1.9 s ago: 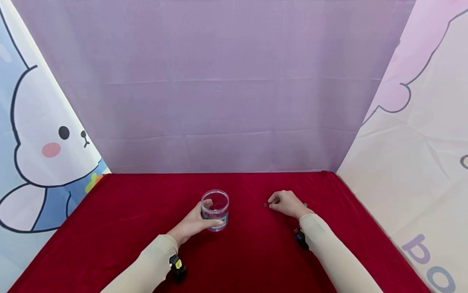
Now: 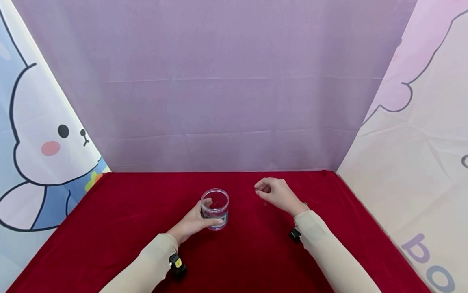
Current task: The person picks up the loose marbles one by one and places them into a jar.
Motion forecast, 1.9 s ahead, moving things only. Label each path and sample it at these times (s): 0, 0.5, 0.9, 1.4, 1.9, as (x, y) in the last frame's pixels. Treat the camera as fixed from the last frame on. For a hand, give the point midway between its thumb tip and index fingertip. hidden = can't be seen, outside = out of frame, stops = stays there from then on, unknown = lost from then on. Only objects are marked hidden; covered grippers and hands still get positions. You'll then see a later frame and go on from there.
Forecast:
small dark button-like marble: (256, 190) (246, 189) (235, 189) (226, 192) hidden
right hand: (255, 192) (244, 191) (233, 192) (223, 194) unknown

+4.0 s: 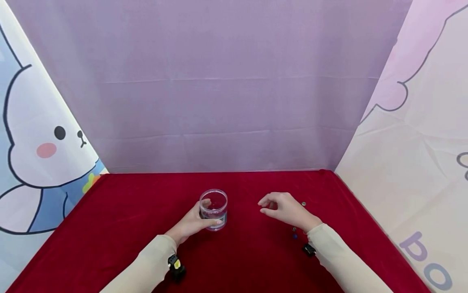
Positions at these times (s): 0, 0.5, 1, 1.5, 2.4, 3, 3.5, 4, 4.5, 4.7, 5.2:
small brown button-like marble: (294, 229) (294, 229) (294, 229) (294, 229) (292, 230) (291, 225) (283, 228) (283, 228) (283, 228) (282, 227) (277, 217)
right hand: (259, 210) (274, 216) (286, 223) (290, 229) (291, 232) (289, 227) (284, 227) (280, 230) (280, 230) (279, 228) (276, 219)

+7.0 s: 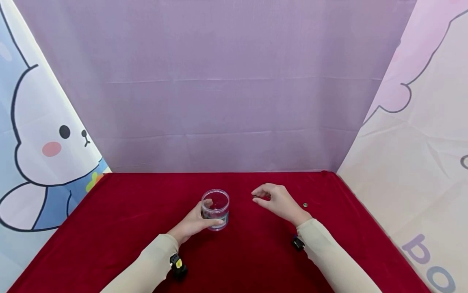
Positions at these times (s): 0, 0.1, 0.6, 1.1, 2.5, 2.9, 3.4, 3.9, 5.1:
small brown button-like marble: (254, 196) (251, 195) (241, 193) (232, 192) hidden hidden hidden hidden hidden
right hand: (252, 199) (249, 198) (239, 196) (228, 194) (221, 199) (226, 200) (236, 201) (251, 204) (277, 215)

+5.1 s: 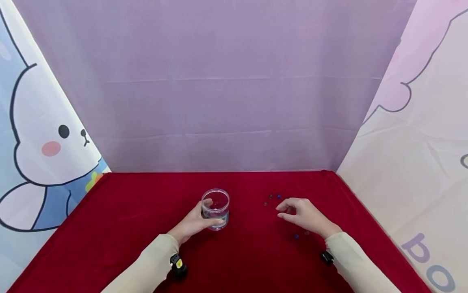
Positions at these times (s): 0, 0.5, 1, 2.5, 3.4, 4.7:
small blue button-like marble: (296, 236) (296, 236) hidden (296, 234) (293, 224) (277, 207)
right hand: (278, 215) (286, 226) (293, 237) (294, 236) (293, 227) (275, 210)

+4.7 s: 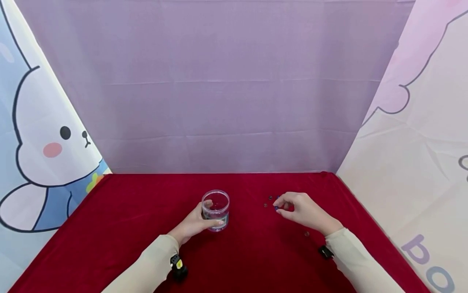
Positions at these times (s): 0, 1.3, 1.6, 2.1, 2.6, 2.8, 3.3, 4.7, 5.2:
small blue button-like marble: (276, 208) (248, 196) (238, 195) (229, 195) (225, 196) (224, 197) hidden hidden hidden
right hand: (275, 211) (247, 199) (237, 199) (228, 199) (223, 199) (222, 199) (221, 201) (240, 204) (250, 206)

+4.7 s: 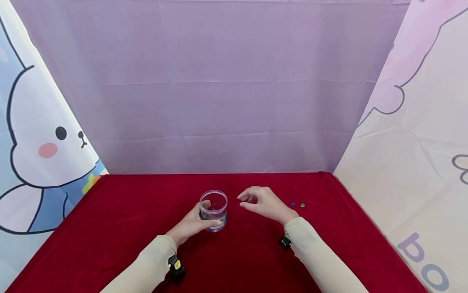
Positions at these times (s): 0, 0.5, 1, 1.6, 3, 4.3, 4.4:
right hand: (238, 204) (248, 206) (262, 209) (278, 212) (301, 229) (302, 235) (302, 235)

